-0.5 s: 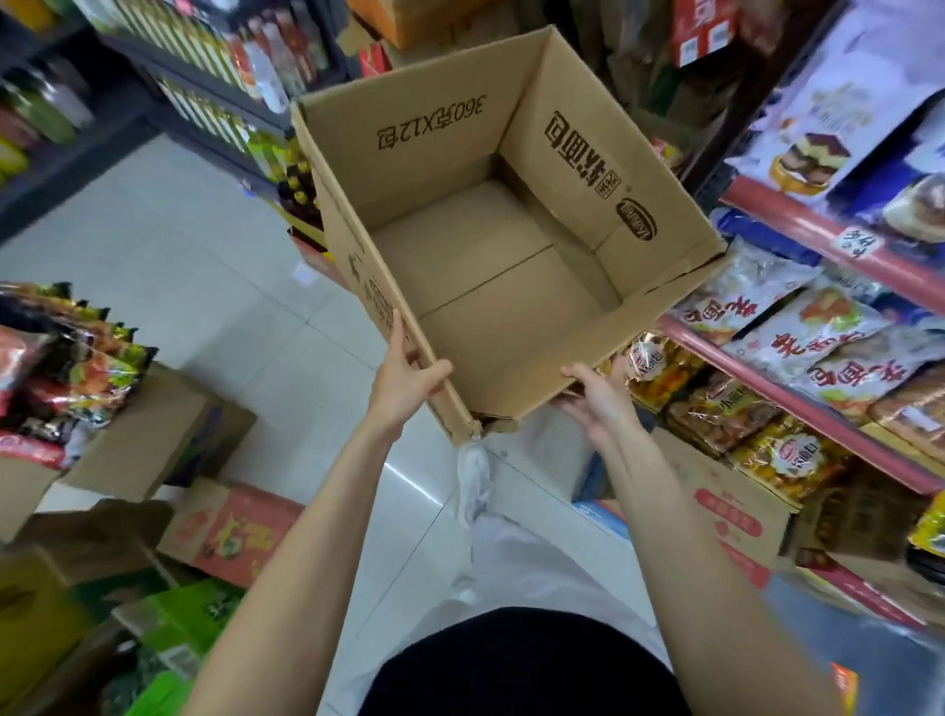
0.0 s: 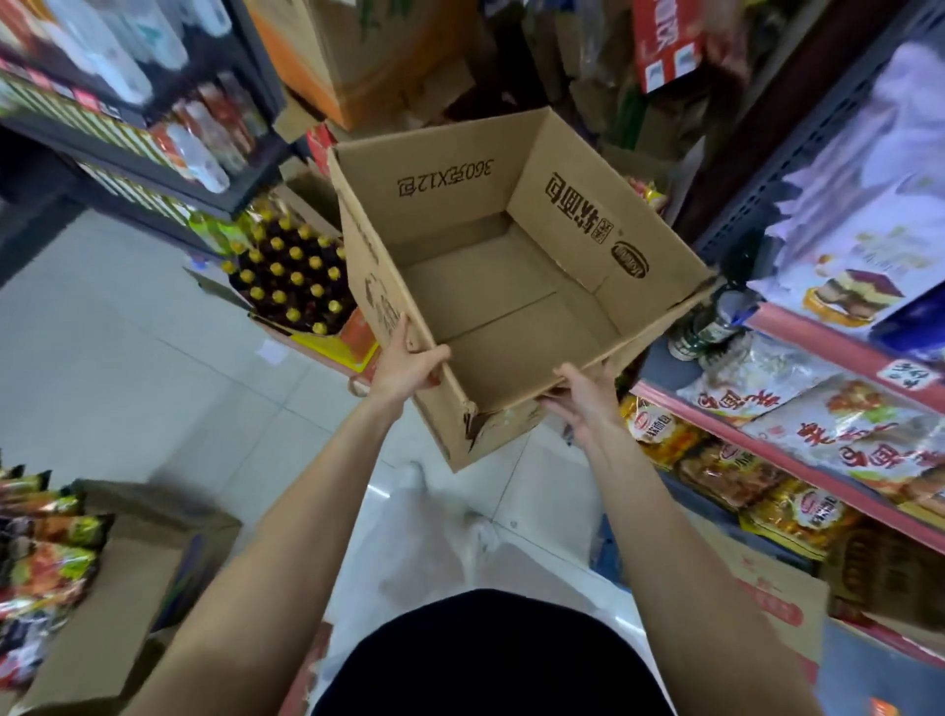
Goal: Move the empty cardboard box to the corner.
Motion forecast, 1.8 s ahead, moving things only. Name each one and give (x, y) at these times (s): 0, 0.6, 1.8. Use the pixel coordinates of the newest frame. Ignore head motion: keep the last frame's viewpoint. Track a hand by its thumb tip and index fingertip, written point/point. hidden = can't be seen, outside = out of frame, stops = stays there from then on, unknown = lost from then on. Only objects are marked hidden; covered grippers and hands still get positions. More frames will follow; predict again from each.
empty brown cardboard box: (514, 281) (535, 117) outside
left hand: (453, 351)/(406, 314) (448, 167)/(434, 127) (557, 27)/(547, 0)
right hand: (551, 372)/(593, 352) (526, 218)/(576, 226) (604, 54)/(649, 60)

